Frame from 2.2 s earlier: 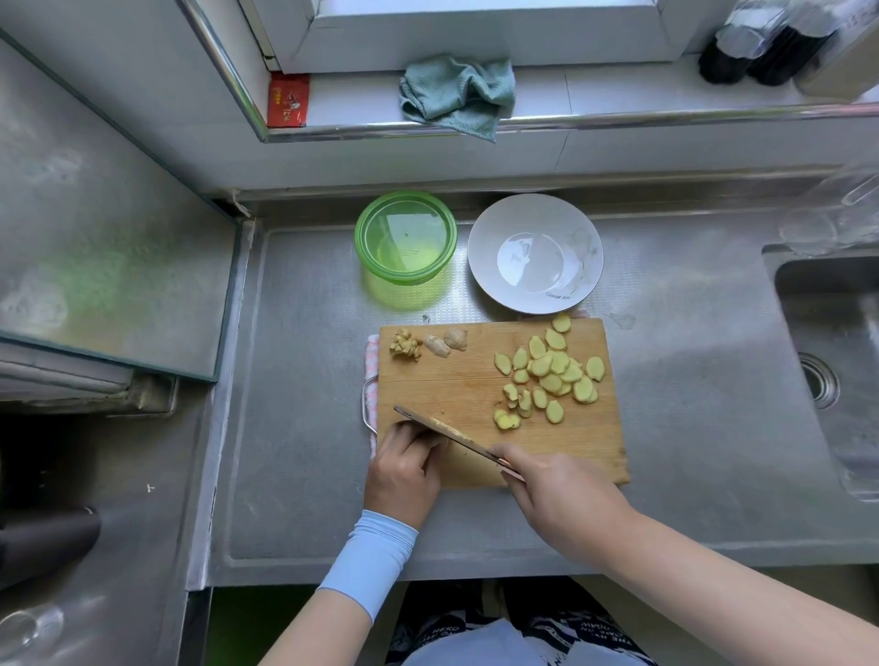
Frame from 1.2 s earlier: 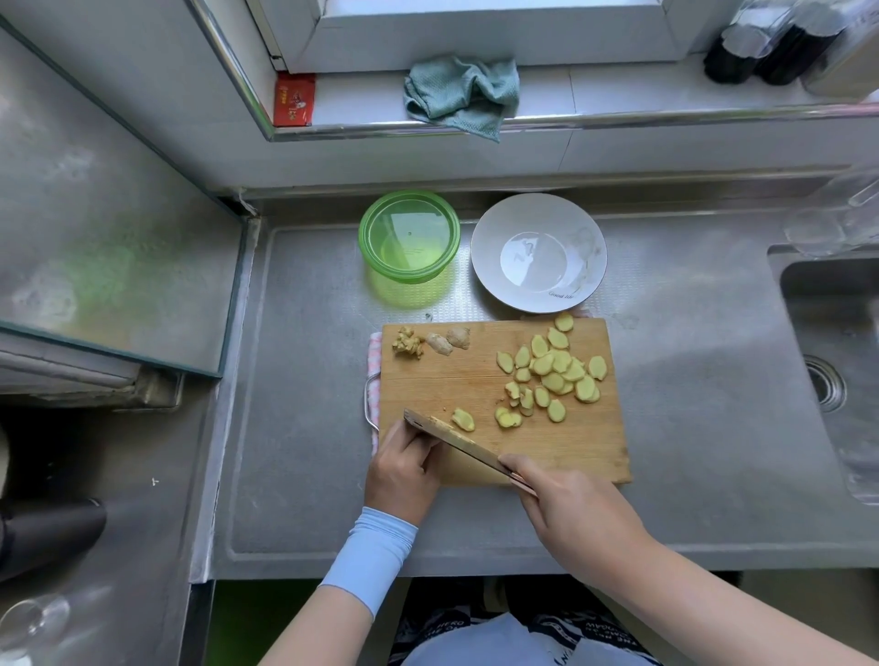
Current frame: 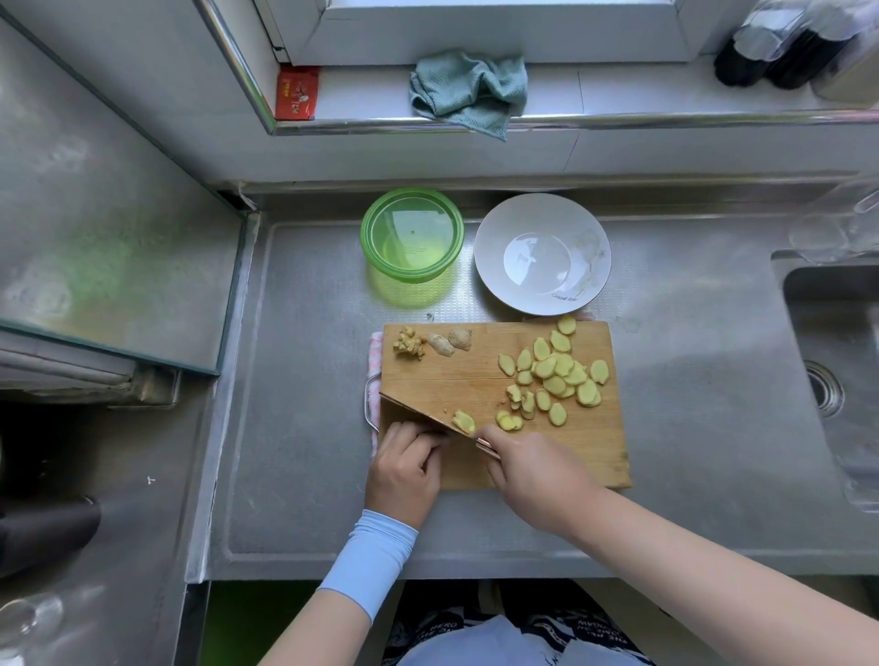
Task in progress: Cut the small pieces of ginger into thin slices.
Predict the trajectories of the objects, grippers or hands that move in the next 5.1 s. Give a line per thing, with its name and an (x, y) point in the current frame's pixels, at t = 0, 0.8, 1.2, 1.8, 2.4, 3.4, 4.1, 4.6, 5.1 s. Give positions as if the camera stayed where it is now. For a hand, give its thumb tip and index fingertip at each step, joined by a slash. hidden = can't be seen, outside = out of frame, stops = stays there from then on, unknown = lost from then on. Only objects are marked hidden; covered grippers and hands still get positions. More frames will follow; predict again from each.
cleaver with dark handle: (448, 427) (472, 451) (474, 451) (450, 432) (471, 451) (451, 434) (494, 447) (508, 444) (502, 451)
left hand: (435, 439)/(442, 438) (436, 435)/(439, 435) (434, 436)/(439, 435) (432, 441)/(441, 437) (434, 433)/(438, 438) (426, 441)/(438, 438) (498, 421)/(478, 403) (490, 410)/(471, 401) (485, 417)/(457, 407)
right hand: (485, 453)/(482, 442) (515, 485)/(499, 462) (519, 481)/(502, 458) (490, 456)/(492, 451) (516, 486)/(505, 468) (495, 461)/(499, 458) (522, 473)/(541, 461) (546, 467)/(569, 458) (545, 469)/(567, 459)

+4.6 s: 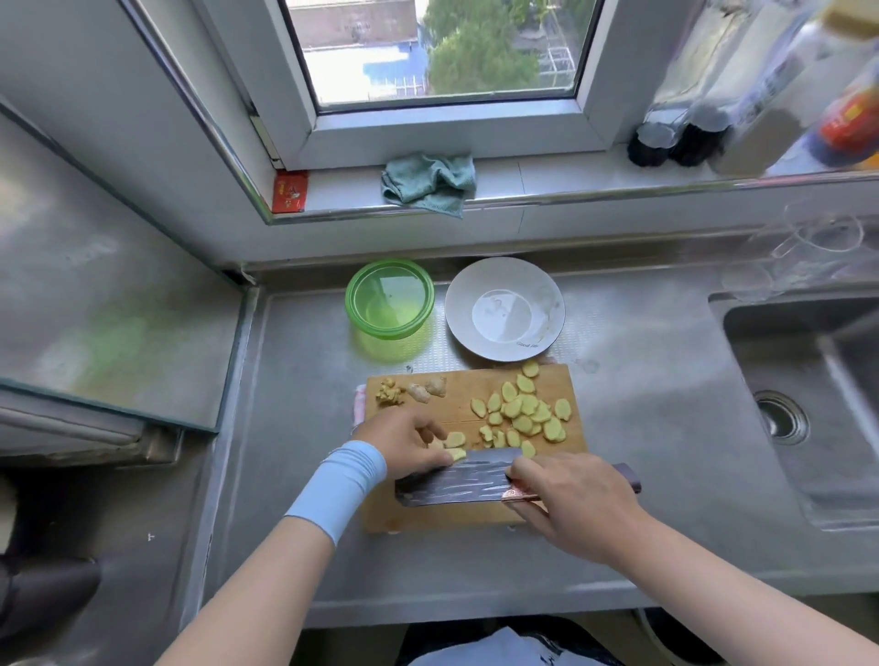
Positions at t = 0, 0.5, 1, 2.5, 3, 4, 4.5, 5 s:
cleaver with dark handle: (474, 478) (468, 484) (460, 456) (434, 486) (428, 482) (440, 492) (436, 489) (427, 482)
left hand: (459, 449)/(443, 442) (455, 455)/(432, 449) (372, 468)/(379, 464) (409, 484)/(415, 483) (405, 493)/(418, 484) (405, 485)/(413, 487) (407, 481)/(414, 485) (405, 491)/(415, 485)
right hand: (508, 497)/(529, 488) (505, 498)/(526, 488) (494, 480)/(491, 467) (469, 505)/(453, 482) (462, 500)/(461, 494) (480, 514)/(471, 498) (474, 511)/(468, 498) (462, 500)/(464, 495)

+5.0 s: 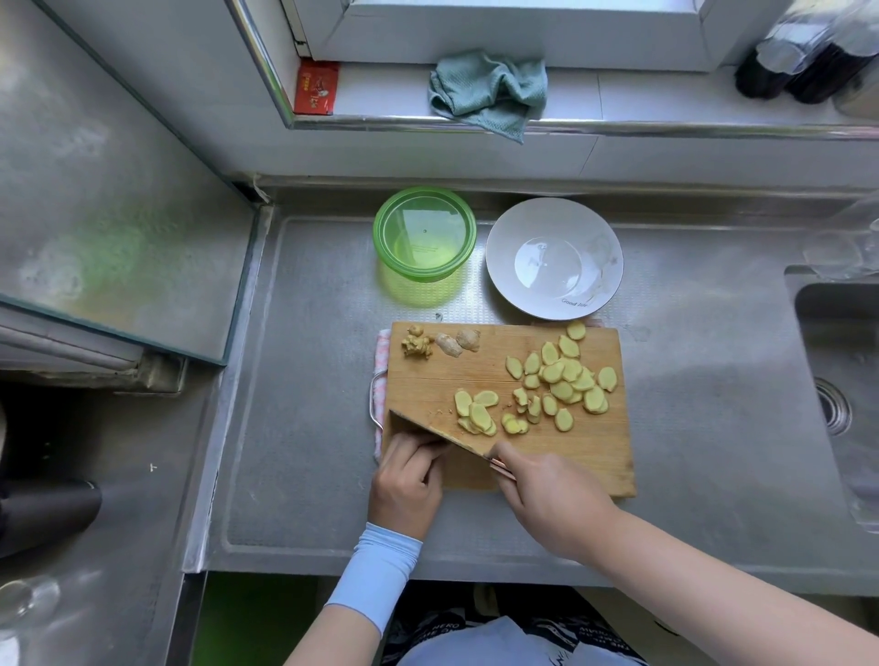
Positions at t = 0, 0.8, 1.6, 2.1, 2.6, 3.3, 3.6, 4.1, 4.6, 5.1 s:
cleaver with dark handle: (456, 444) (474, 458) (452, 445) (468, 459) (474, 460) (459, 447) (488, 440) (539, 434) (548, 433) (545, 424)
left hand: (428, 448)/(441, 443) (433, 437)/(436, 446) (425, 451)/(438, 445) (429, 443)/(433, 446) (431, 438)/(438, 443) (425, 453)/(438, 445) (393, 431)/(401, 425) (532, 399)/(519, 391) (523, 390)/(507, 380) (420, 348)/(431, 346)
right hand: (495, 467)/(496, 461) (519, 491)/(516, 479) (492, 469)/(501, 469) (514, 493)/(514, 488) (519, 489)/(521, 488) (496, 470)/(510, 471) (524, 468)/(530, 444) (563, 458)/(586, 448) (587, 463)/(606, 451) (584, 441)/(594, 422)

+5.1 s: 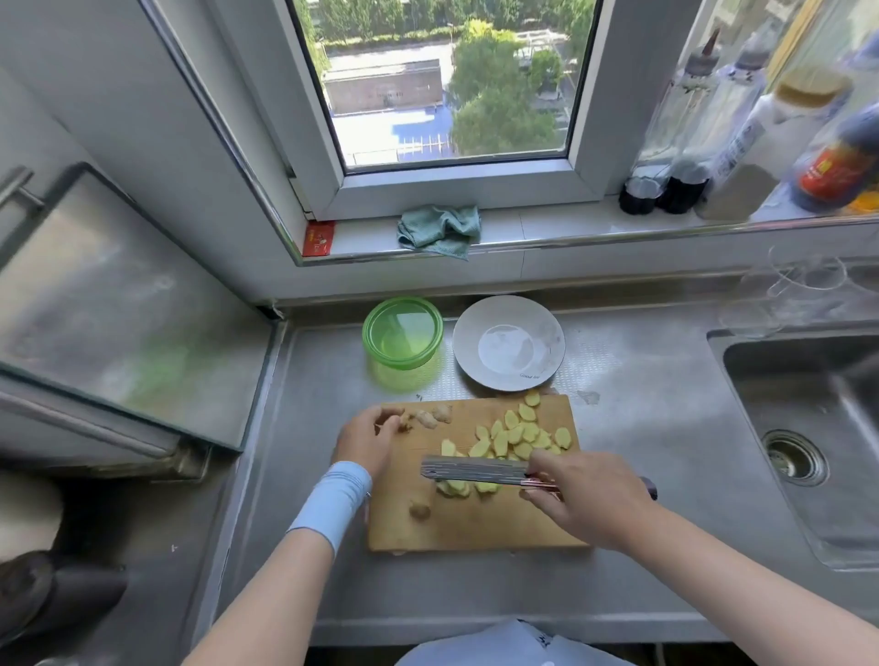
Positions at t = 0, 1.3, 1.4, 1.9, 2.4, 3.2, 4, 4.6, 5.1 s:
cleaver with dark handle: (492, 472) (424, 513) (424, 513) (424, 511) (419, 506) (439, 518) (425, 510) (437, 518) (441, 520)
left hand: (396, 421)/(405, 419) (407, 513)/(412, 507) (407, 511)/(412, 509) (407, 511)/(411, 510) (408, 521)/(414, 514) (408, 513)/(410, 513) (410, 517)/(414, 512) (405, 510)/(410, 509) (406, 508)/(411, 511)
right hand: (522, 482)/(533, 468) (459, 540)/(445, 514) (458, 538)/(443, 512) (458, 530)/(446, 510) (451, 522)/(447, 513) (476, 536)/(462, 519) (464, 527)/(457, 518) (475, 540)/(465, 527) (477, 541)/(470, 532)

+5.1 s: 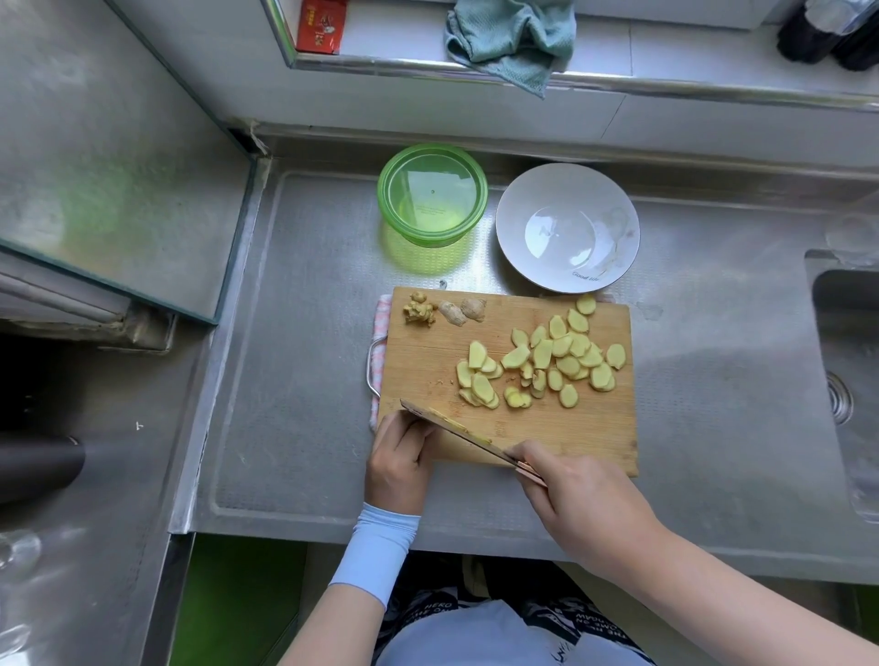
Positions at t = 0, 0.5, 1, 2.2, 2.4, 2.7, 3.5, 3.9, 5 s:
cleaver with dark handle: (474, 439) (471, 438) (468, 435) (505, 384) (521, 398) (546, 409) (509, 297) (507, 292) (664, 314)
pile of thin ginger slices: (548, 361) (548, 361) (548, 361) (548, 361) (548, 361) (548, 361) (548, 361) (548, 361) (597, 379)
left hand: (427, 416)/(430, 418) (426, 419)/(428, 418) (425, 420)/(428, 418) (356, 355)/(357, 338) (506, 375)/(492, 357) (490, 343)/(492, 347) (407, 361)/(415, 349) (440, 324)/(439, 303) (601, 357)/(605, 330)
right hand: (519, 470)/(507, 456) (517, 468)/(509, 455) (516, 465)/(510, 451) (555, 427)/(551, 395) (575, 432)/(565, 403) (621, 442)/(613, 419) (554, 345)/(555, 352) (545, 348)/(545, 352) (690, 374)/(690, 382)

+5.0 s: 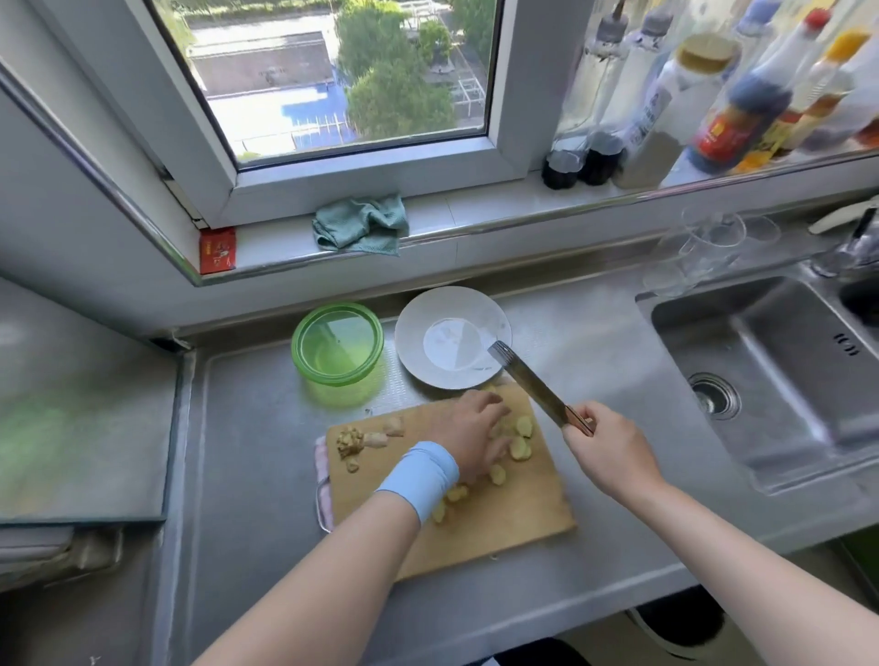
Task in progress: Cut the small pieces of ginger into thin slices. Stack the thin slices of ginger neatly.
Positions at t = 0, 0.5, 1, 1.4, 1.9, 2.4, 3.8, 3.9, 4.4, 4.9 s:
cleaver with dark handle: (536, 387) (554, 389) (561, 401) (569, 407) (553, 424) (559, 426) (482, 427) (474, 423) stops
pile of thin ginger slices: (494, 460) (447, 443) (473, 470) (459, 478) (462, 461) (425, 466) (445, 496) (443, 496) (445, 497) (412, 475)
left hand: (507, 434)/(506, 409) (526, 456)/(529, 427) (490, 396)/(507, 384) (479, 426)/(473, 424) (495, 469)/(487, 466) (524, 483)/(518, 477) (424, 480)/(426, 462) (416, 480)/(417, 461) (440, 529)/(435, 467) (374, 526)/(388, 477)
right hand: (570, 427)/(572, 434) (585, 423)/(597, 442) (595, 439)/(603, 458) (596, 445)/(600, 465) (576, 458)/(587, 477) (582, 455)/(592, 474) (517, 424)/(528, 427) (509, 427)/(513, 417) (469, 458)/(460, 441) (424, 475)/(418, 450)

